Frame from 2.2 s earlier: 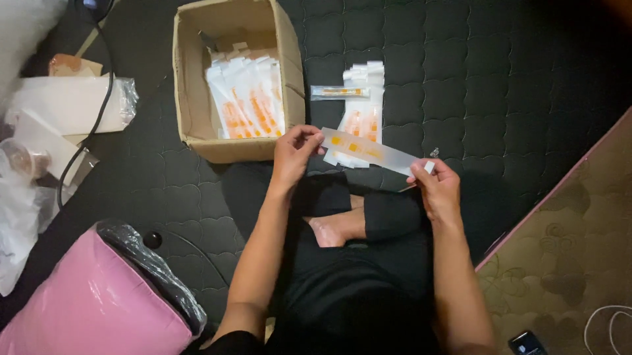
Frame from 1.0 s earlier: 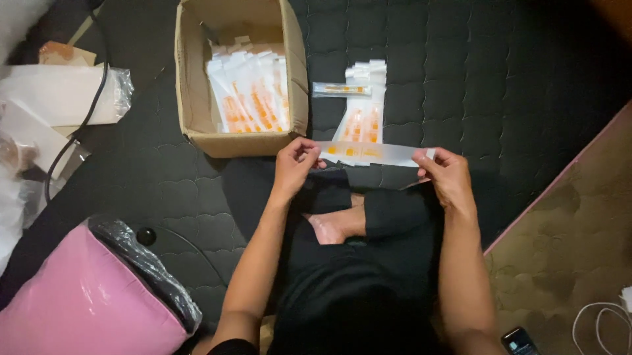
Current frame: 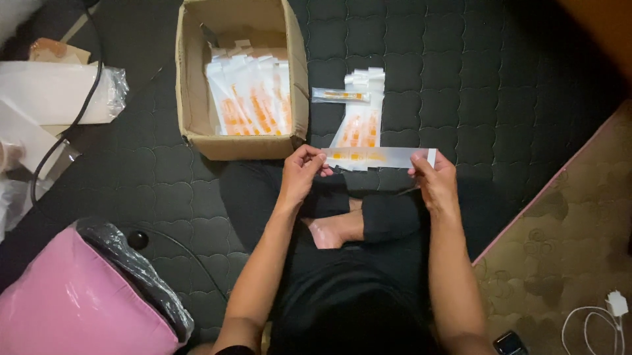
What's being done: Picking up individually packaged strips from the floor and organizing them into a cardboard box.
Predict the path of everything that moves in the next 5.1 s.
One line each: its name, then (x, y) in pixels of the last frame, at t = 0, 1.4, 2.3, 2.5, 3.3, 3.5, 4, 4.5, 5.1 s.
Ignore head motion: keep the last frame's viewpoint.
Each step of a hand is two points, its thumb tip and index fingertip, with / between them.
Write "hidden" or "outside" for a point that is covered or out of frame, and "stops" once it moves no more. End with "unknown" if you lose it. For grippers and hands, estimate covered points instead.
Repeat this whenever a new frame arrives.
translucent plastic sleeve with orange print: (376, 157) (374, 157) (367, 166) (371, 161) (373, 141) (371, 140) (382, 177) (380, 175) (364, 144)
left hand: (323, 157)/(324, 154) (321, 159)/(322, 157) (371, 138)/(364, 143) (377, 121)/(368, 129) (383, 99)/(382, 103) (377, 97)/(376, 103) (369, 151)/(357, 126) (391, 135)/(392, 135) (370, 84)/(373, 89)
right hand: (413, 155)/(415, 155) (405, 152)/(410, 154) (364, 151)/(366, 150) (366, 156)/(368, 156) (367, 189)/(363, 188) (368, 188)/(364, 189) (388, 187)/(389, 195) (396, 147)/(384, 146) (371, 192)/(360, 192)

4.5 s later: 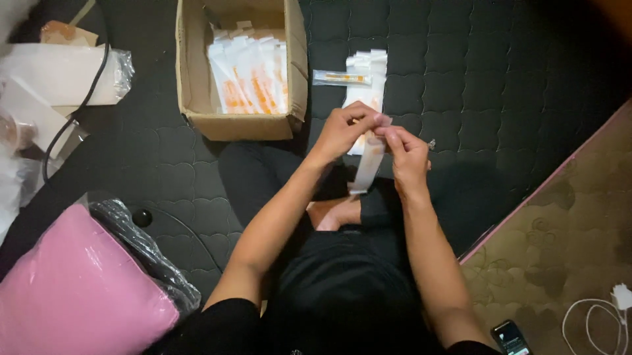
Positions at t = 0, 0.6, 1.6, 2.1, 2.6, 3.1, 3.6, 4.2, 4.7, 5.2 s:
translucent plastic sleeve with orange print: (371, 158) (356, 127) (365, 126) (377, 135) (370, 147) (364, 141) (368, 143) (371, 143) (366, 144) (366, 134)
left hand: (381, 117)/(383, 117) (361, 66)/(365, 71) (354, 72)/(353, 74) (329, 135)/(331, 133) (321, 143)/(322, 142) (311, 139)/(311, 138) (315, 141)/(315, 140) (317, 141)/(317, 141) (316, 141)/(314, 138) (346, 142)/(339, 129)
right hand: (387, 129)/(375, 129) (363, 175)/(353, 176) (377, 173)/(380, 170) (396, 148)/(398, 145) (364, 146)/(366, 147) (399, 141)/(402, 143) (402, 142)/(405, 144) (404, 143)/(406, 144) (402, 143)/(404, 144) (366, 133)/(366, 134)

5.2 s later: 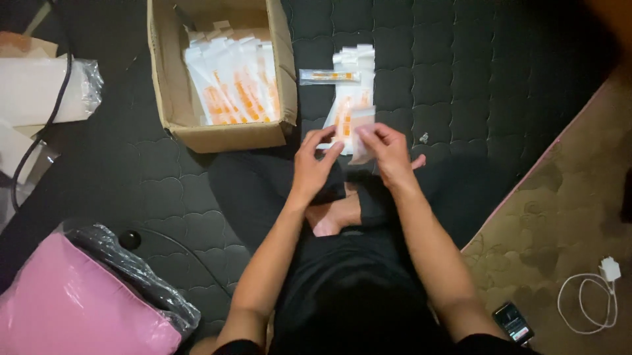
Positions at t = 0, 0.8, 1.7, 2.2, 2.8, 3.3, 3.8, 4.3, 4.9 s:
translucent plastic sleeve with orange print: (362, 133) (355, 124) (361, 132) (359, 136) (374, 152) (365, 144) (365, 137) (366, 138) (384, 145)
left hand: (344, 143)/(335, 129) (362, 74)/(357, 84) (368, 82)/(362, 90) (364, 87)/(356, 99) (368, 131)/(372, 120) (372, 92)/(370, 100) (367, 87)/(368, 94) (367, 89)/(368, 97) (326, 132)/(326, 131)
right hand: (363, 132)/(363, 132) (349, 180)/(348, 178) (357, 185)/(353, 187) (357, 193)/(358, 194) (390, 139)/(370, 140) (373, 158)/(360, 159) (360, 192)/(358, 186) (360, 194)/(359, 187) (427, 158)/(454, 142)

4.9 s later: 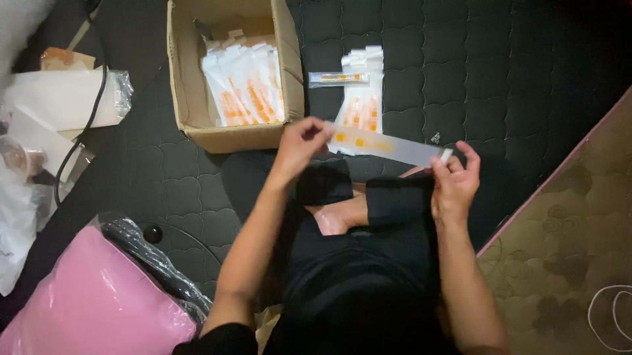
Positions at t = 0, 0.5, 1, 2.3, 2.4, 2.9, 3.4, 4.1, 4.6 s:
translucent plastic sleeve with orange print: (387, 147) (366, 155) (377, 143) (372, 143) (372, 136) (363, 122) (366, 95) (377, 119) (381, 112)
left hand: (330, 134)/(330, 133) (342, 157)/(344, 158) (328, 143)/(329, 144) (383, 112)/(386, 117) (382, 104)/(385, 111) (365, 72)/(374, 74) (369, 68)/(379, 70) (383, 77)/(392, 78) (384, 67)/(389, 72)
right hand: (432, 159)/(461, 144) (353, 154)/(357, 153) (406, 145)/(408, 148) (370, 129)/(371, 129) (368, 135)/(369, 134) (364, 172)/(362, 170) (363, 181)/(361, 179) (377, 141)/(371, 141) (385, 152)/(380, 148)

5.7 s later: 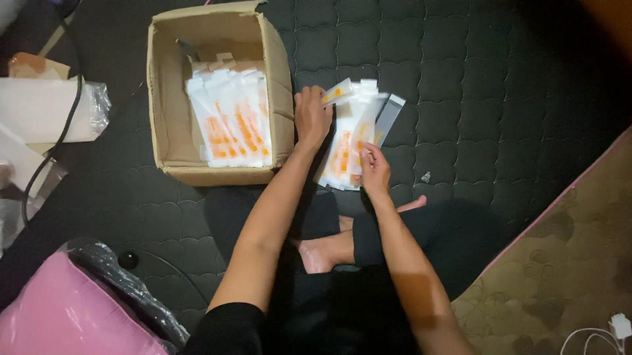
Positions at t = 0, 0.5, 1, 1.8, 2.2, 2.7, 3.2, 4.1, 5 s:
translucent plastic sleeve with orange print: hidden hidden hidden hidden hidden (215, 101) (274, 180) (348, 194) (341, 185)
small clear packet with a stick-like item inside: (330, 96) (343, 103) (339, 108) (333, 111) stops
left hand: (328, 105)/(323, 98) (335, 111)/(333, 102) (335, 116)/(336, 102) (215, 75)/(226, 66) (237, 97)/(232, 82) (214, 103)/(212, 92) (264, 177)/(261, 178) (302, 188)/(302, 188) (300, 181)/(301, 180)
right hand: (364, 153)/(364, 142) (350, 160)/(356, 156) (345, 169)/(360, 178) (224, 109)/(225, 102) (253, 97)/(258, 103) (220, 105)/(229, 107) (271, 182)/(274, 180) (393, 197)/(392, 190) (394, 186)/(393, 182)

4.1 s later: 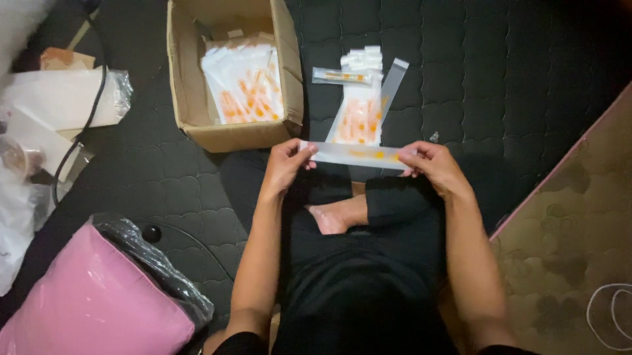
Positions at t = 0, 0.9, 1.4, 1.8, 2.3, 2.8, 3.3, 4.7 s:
translucent plastic sleeve with orange print: (357, 156) (351, 149) (353, 147) (363, 153) (363, 135) (368, 140) (369, 138) (382, 145)
left hand: (313, 149)/(313, 150) (311, 145)/(312, 144) (312, 143)/(313, 142) (329, 171)/(329, 168) (355, 142)/(350, 130) (369, 103)/(367, 105) (373, 86)/(374, 88) (328, 130)/(329, 130)
right hand: (402, 157)/(401, 152) (402, 148)/(401, 145) (402, 149)/(404, 145) (405, 132)/(408, 130) (369, 131)/(370, 122) (364, 145)/(371, 132) (363, 189)/(364, 183) (422, 158)/(422, 158)

